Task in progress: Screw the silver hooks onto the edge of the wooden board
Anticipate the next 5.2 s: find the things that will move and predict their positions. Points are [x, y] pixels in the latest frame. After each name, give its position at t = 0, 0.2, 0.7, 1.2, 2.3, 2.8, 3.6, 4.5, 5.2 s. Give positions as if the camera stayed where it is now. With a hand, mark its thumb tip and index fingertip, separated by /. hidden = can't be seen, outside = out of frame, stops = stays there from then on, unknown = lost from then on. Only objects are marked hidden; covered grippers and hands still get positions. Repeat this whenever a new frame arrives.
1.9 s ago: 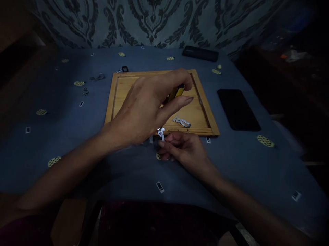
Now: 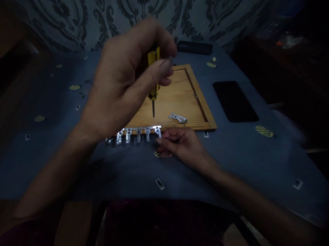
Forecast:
yellow-handled screwdriver: [153, 81] [163, 89] [166, 93] [166, 94] [168, 87] [151, 104] [159, 91] [170, 97] [168, 91]
left hand: [184, 65]/[179, 71] [189, 86]/[186, 92] [195, 91]/[187, 94] [192, 92]/[184, 96] [218, 73]/[185, 102] [168, 26]/[160, 71] [209, 65]/[177, 97] [221, 80]/[192, 107] [214, 83]/[192, 93]

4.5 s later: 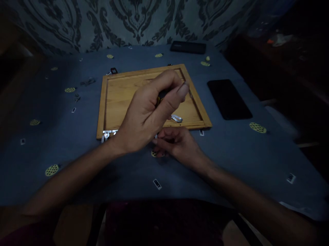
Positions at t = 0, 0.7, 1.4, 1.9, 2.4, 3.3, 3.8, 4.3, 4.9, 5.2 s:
yellow-handled screwdriver: [160, 98] [158, 92] [149, 114] [151, 90] [136, 76] [144, 98] [149, 100] [155, 98] [156, 94] [157, 124]
left hand: [206, 81]/[183, 107] [201, 83]/[182, 93] [167, 60]/[169, 75] [181, 79]/[174, 91] [168, 65]/[169, 86] [185, 74]/[172, 99] [188, 80]/[170, 102] [192, 85]/[178, 100] [194, 78]/[185, 91] [189, 82]/[190, 91]

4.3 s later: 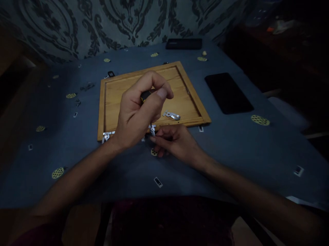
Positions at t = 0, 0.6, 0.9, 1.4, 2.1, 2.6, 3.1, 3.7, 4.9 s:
yellow-handled screwdriver: [145, 98] [148, 94] [151, 123] [151, 124] [148, 120] [150, 123] [146, 95] [149, 118] [135, 108]
left hand: [178, 83]/[169, 99] [181, 76]/[174, 90] [178, 81]/[179, 89] [179, 83]/[183, 91] [160, 73]/[167, 79] [172, 83]/[174, 89] [177, 88]/[174, 93] [181, 61]/[180, 86] [137, 36]/[147, 48]

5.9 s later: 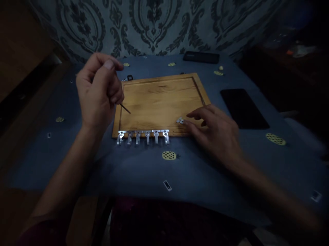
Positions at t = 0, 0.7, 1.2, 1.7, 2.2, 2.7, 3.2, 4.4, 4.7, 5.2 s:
yellow-handled screwdriver: [122, 105] [126, 102] [127, 102] [140, 103] stops
silver hook: [182, 122] [186, 122] [184, 124] [183, 126] [180, 130] [183, 134] [180, 134] [176, 135] stops
left hand: [113, 56]/[118, 71] [119, 72]/[121, 87] [128, 87]/[121, 92] [138, 109]/[137, 106] [139, 105]/[140, 103] [176, 147]/[174, 131] [178, 151]/[172, 131] [177, 147]/[168, 132] [179, 149]/[172, 133] [178, 148]/[171, 134]
right hand: [185, 121]/[186, 119] [187, 123]/[190, 126] [184, 125]/[186, 128] [183, 126]/[189, 132] [181, 131]/[186, 137] [178, 142]/[184, 144] [175, 143]/[180, 147] [176, 142]/[177, 148] [175, 141]/[179, 149] [176, 141]/[180, 149]

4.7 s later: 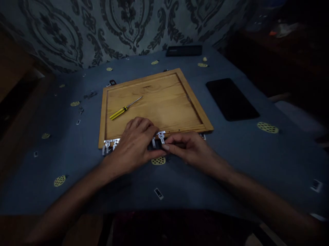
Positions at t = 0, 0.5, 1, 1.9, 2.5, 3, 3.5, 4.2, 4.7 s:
left hand: [167, 152]/[158, 136] [166, 151]/[158, 136] [168, 147]/[160, 136] [163, 148]/[161, 135] [163, 149]/[161, 135] [163, 149]/[160, 137] [162, 147]/[161, 135] [163, 153]/[159, 133] [162, 152]/[159, 135]
right hand: [161, 144]/[166, 152] [161, 144]/[168, 152] [161, 144]/[166, 152] [174, 140]/[163, 136] [178, 140]/[165, 139] [178, 141]/[163, 138] [180, 140]/[164, 140] [178, 141]/[165, 143] [176, 143]/[164, 142]

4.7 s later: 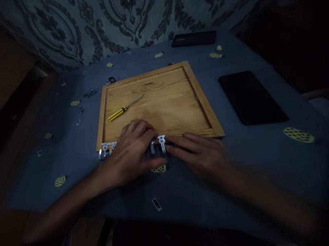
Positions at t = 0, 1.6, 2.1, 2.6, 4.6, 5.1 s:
silver hook: [162, 143] [162, 143] [166, 140] stops

